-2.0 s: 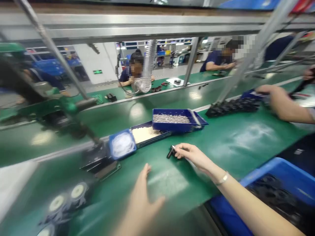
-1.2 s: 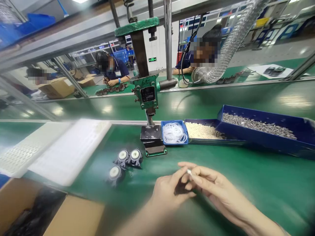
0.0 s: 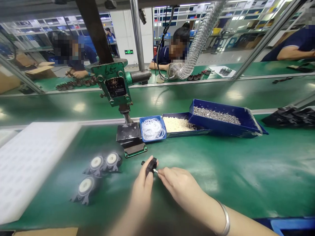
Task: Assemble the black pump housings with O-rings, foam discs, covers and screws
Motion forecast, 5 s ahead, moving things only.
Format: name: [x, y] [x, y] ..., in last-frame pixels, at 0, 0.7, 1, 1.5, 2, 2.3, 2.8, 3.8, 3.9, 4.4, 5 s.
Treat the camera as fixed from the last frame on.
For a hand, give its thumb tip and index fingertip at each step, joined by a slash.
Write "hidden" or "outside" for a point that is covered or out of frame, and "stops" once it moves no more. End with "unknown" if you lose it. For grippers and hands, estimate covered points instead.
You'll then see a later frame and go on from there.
black pump cover with spout: [151, 166] [159, 181] [165, 171] [157, 159] [152, 170] [152, 173] [150, 174] [125, 124] [125, 125] [124, 125] [168, 168]
black pump housing with white rotor: [112, 161] [112, 161] [115, 162] [151, 177] [151, 181] [149, 181] [149, 184] [126, 132] [125, 133] [125, 134] [167, 176]
small white shaft pin: [156, 170] [160, 178] [162, 182] [154, 170] hidden hidden hidden hidden hidden hidden hidden
press lever with red knob: [137, 33] [137, 33] [137, 33] [137, 33] [137, 33] [137, 33] [137, 33] [175, 92] [173, 97] [161, 111] outside
left hand: [151, 171]/[152, 158] [158, 188]/[163, 178] [117, 171]/[122, 150] [156, 189]/[151, 163] [157, 189]/[146, 160] [157, 190]/[153, 168] [155, 190]/[151, 169] [134, 136]/[126, 120] [133, 136]/[125, 120] [133, 136]/[125, 120] [168, 183]/[167, 166]
right hand: [161, 175]/[162, 179] [162, 173]/[156, 175] [167, 168]/[162, 168] [158, 157]/[162, 157] [149, 174]/[150, 169] [150, 177]/[158, 173] [151, 178]/[157, 170] unknown

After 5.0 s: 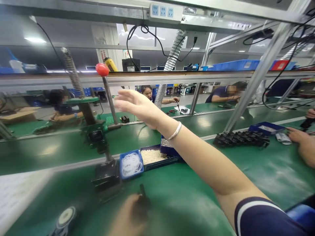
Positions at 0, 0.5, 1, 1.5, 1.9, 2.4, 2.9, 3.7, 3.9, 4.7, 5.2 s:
black pump cover with spout: [142, 202] [150, 200] [151, 198] [150, 203] [149, 204] [148, 202] [148, 202] [148, 202] [148, 201] [148, 203] [151, 208]
black pump housing with white rotor: [141, 211] [150, 209] [151, 206] [150, 211] [151, 214] [150, 212] [150, 212] [150, 212] [149, 211] [149, 211] [152, 217]
small silver screws: hidden hidden hidden [172, 136] [155, 162] [143, 177] [154, 174] [147, 185] [144, 191] [141, 193] [142, 193]
left hand: [143, 221]/[142, 200] [154, 215]/[157, 202] [151, 209]/[154, 201] [149, 214]/[149, 196] [150, 221]/[147, 195] [147, 180]/[143, 176] [139, 197]/[137, 200] [138, 212]/[143, 207] [141, 214]/[142, 201] [148, 221]/[140, 188] [152, 227]/[142, 191]
right hand: [115, 103]/[115, 97] [169, 143]/[172, 143] [171, 143]/[173, 143] [168, 136]/[174, 138] [155, 163]/[160, 163] [142, 177]/[146, 178] [153, 171]/[156, 176] [149, 187]/[148, 187] [150, 191]/[145, 192] [144, 191]/[142, 195] [145, 193]/[144, 197]

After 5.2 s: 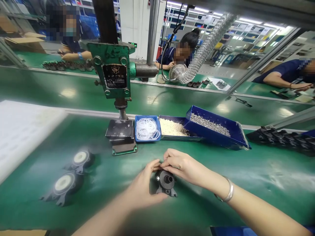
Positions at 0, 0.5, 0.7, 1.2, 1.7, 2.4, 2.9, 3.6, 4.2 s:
black pump cover with spout: [166, 180] [167, 181] [166, 180] [163, 172] [160, 172] [161, 173] [162, 172] [165, 172] [161, 174]
black pump housing with white rotor: [166, 187] [167, 189] [166, 188] [163, 180] [161, 181] [161, 181] [162, 180] [165, 180] [161, 182]
small silver screws: [161, 165] [164, 168] [166, 166] [172, 160] [172, 172] [176, 179] [170, 169] hidden hidden
left hand: [165, 196]/[158, 160] [166, 200]/[161, 164] [164, 198]/[161, 165] [161, 189]/[159, 162] [159, 183]/[160, 164] [160, 184]/[162, 165] [153, 170]/[162, 166] [159, 171]/[165, 166] [154, 169]/[163, 168]
right hand: [165, 168]/[162, 169] [171, 173]/[163, 168] [176, 157]/[171, 151] [178, 158]/[176, 159] [176, 175]/[175, 175] [179, 182]/[180, 184] [173, 170]/[172, 171] [208, 127]/[205, 124] [202, 120]/[202, 121]

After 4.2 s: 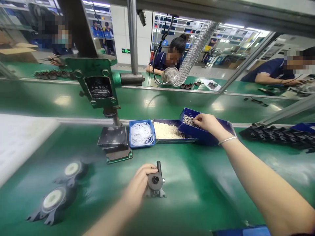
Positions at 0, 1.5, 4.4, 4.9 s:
black pump cover with spout: [156, 180] [157, 179] [262, 131] hidden
black pump housing with white rotor: [156, 189] [156, 189] [257, 135] hidden
left hand: [148, 175]/[158, 173] [158, 196]/[156, 170] unknown
right hand: [195, 121]/[195, 122] [165, 196]/[159, 193] [262, 136]/[260, 133] [207, 185]/[204, 175]

